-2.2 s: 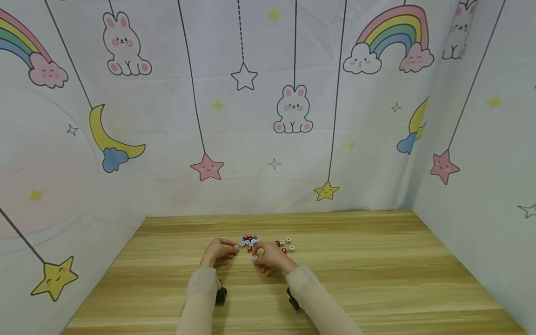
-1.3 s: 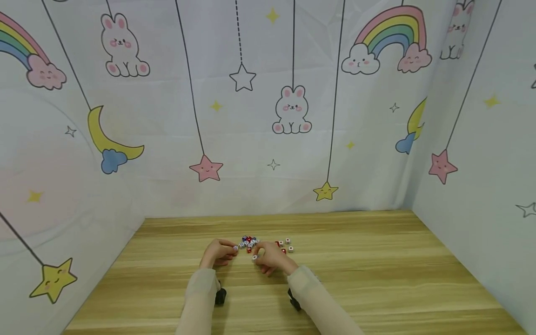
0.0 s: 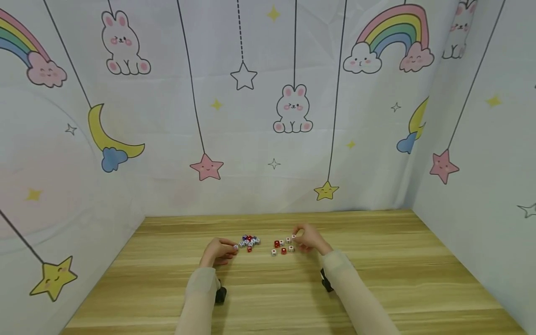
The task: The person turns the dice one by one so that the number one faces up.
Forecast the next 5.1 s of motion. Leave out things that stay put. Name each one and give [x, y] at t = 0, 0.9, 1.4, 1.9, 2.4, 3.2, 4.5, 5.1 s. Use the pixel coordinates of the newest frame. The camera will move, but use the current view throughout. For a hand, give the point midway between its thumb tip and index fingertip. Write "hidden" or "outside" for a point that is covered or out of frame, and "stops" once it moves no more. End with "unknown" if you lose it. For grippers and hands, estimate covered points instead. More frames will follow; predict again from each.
small white die: [258, 240] [258, 240] [258, 240] [258, 240] [256, 243] [257, 252] stops
right hand: [288, 237] [292, 242] [279, 234] [253, 239] [251, 241] [253, 250] stops

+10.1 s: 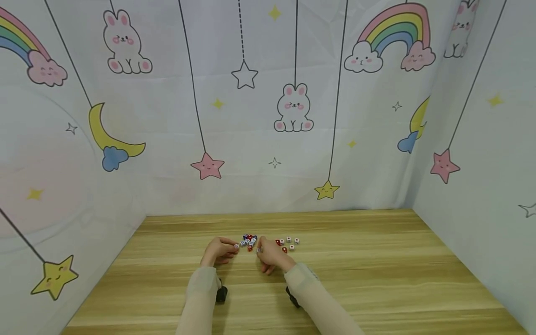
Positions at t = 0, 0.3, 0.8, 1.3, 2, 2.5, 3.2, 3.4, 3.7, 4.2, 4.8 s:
small white die: [259, 250] [259, 250] [259, 252] [258, 252] [258, 252] [257, 253] [258, 252] [262, 253] [277, 244] [299, 245] [299, 246]
right hand: [253, 250] [253, 250] [253, 250] [253, 252] [252, 251] [252, 253] [253, 254] [257, 252] [272, 245] [294, 245] [295, 247]

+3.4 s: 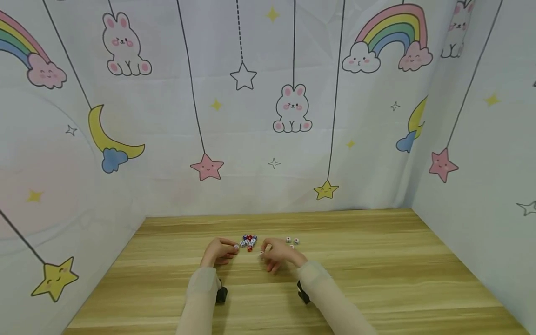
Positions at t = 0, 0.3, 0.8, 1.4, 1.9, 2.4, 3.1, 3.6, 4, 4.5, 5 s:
small white die: [261, 253] [276, 244] [298, 245] stops
small white die: [236, 247] [236, 247] [236, 247] [236, 247] [236, 247] [237, 247] [252, 253] stops
left hand: [233, 245] [234, 245] [234, 245] [234, 245] [235, 245] [234, 247] [246, 251] stops
right hand: [257, 252] [272, 245] [294, 245] stops

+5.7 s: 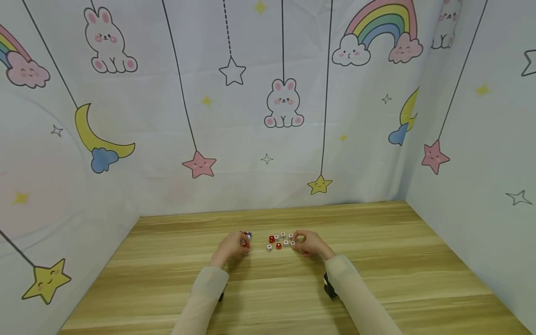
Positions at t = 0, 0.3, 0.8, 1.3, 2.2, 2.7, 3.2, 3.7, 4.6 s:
small white die: [248, 250] [247, 251] [247, 252] [248, 250] [253, 246] [264, 240] stops
left hand: [246, 248] [243, 251] [244, 252] [244, 251] [248, 247] [259, 239] [255, 232] [236, 235] [235, 242]

